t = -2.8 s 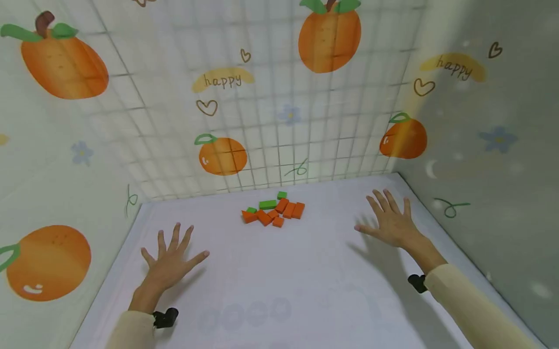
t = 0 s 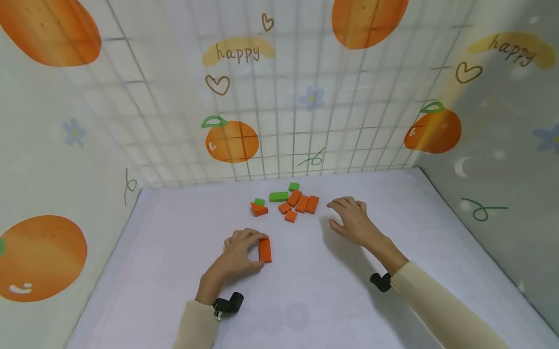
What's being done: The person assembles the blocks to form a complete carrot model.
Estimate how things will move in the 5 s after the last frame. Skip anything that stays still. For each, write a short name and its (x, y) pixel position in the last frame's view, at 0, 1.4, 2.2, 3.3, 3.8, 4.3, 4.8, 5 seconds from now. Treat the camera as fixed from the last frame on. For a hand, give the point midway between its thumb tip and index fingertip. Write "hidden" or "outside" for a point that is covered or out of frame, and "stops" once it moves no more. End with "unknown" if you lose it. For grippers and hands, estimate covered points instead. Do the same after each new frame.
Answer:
orange rectangular block: (312, 205) (309, 211) (285, 237) (275, 247) stops
right hand: (326, 213) (307, 212) (284, 237) (273, 247) (283, 222) (300, 203) stops

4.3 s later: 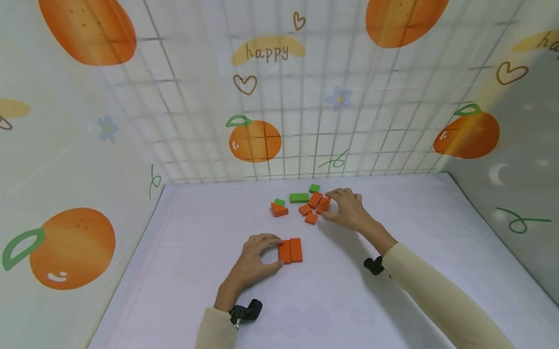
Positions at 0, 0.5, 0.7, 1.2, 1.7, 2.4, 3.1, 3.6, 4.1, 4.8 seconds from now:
orange rectangular block: (323, 206) (323, 206) (324, 206) (324, 209) (313, 229) (308, 249) stops
small orange square block: (312, 219) (312, 219) (312, 219) (312, 219) (312, 219) (312, 219) (312, 219) (312, 219) (310, 219) (310, 231)
right hand: (321, 205) (323, 205) (323, 205) (323, 211) (312, 230) (308, 248) (307, 241) (310, 216) (312, 220) (311, 233)

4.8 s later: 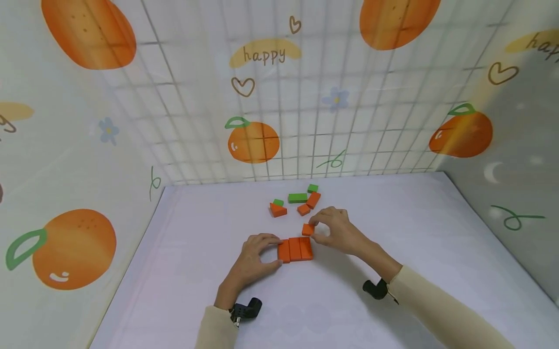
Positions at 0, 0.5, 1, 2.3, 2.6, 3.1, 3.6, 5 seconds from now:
small orange square block: (308, 230) (294, 257) (292, 266) stops
small orange square block: (304, 209) (304, 209) (304, 209) (304, 209) (304, 209) (304, 211) (309, 214) (304, 265)
right hand: (309, 232) (297, 258) (293, 266) (307, 214) (304, 209) (303, 212) (307, 217) (304, 267)

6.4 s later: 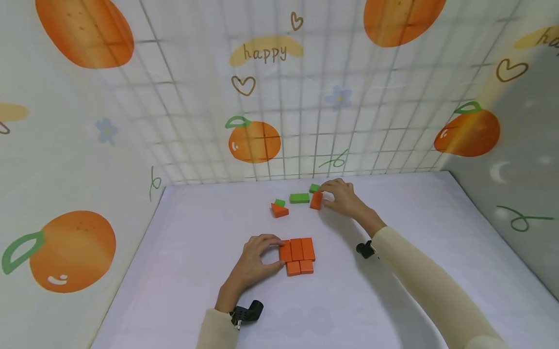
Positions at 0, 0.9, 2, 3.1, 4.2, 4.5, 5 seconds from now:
orange rectangular block: (316, 201) (320, 203) (316, 229) (304, 270) (303, 279) stops
right hand: (318, 197) (323, 204) (321, 232) (308, 272) (307, 279) (308, 268) (302, 229)

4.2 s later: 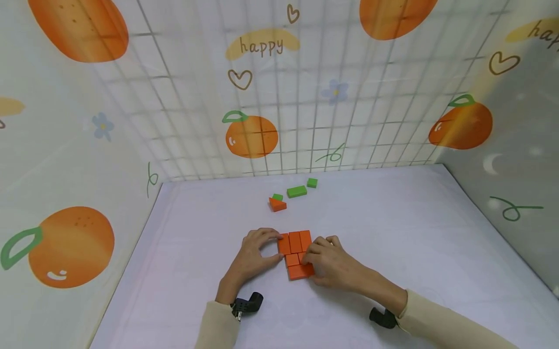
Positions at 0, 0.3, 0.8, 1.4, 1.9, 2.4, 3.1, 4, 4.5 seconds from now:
orange triangular block: (278, 205) (278, 205) (278, 205) (278, 205) (275, 204) (276, 204) (288, 212) (303, 238) (304, 261)
right hand: (306, 271) (306, 261) (300, 223) (282, 201) (275, 205) (275, 207) (288, 216) (304, 242) (305, 265)

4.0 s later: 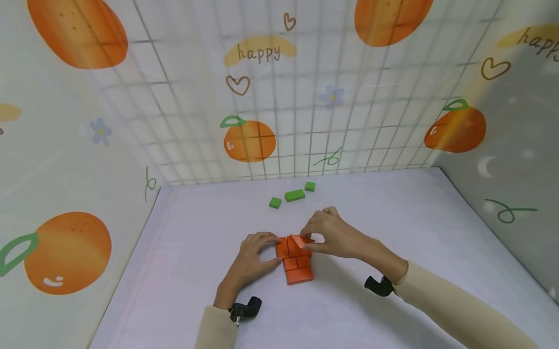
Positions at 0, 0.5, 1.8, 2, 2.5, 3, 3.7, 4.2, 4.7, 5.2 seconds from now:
orange triangular block: (301, 241) (302, 265) (302, 286) stops
right hand: (302, 245) (303, 268) (301, 285) (301, 284) (306, 262) (303, 229) (301, 198) (298, 192) (298, 197) (299, 201)

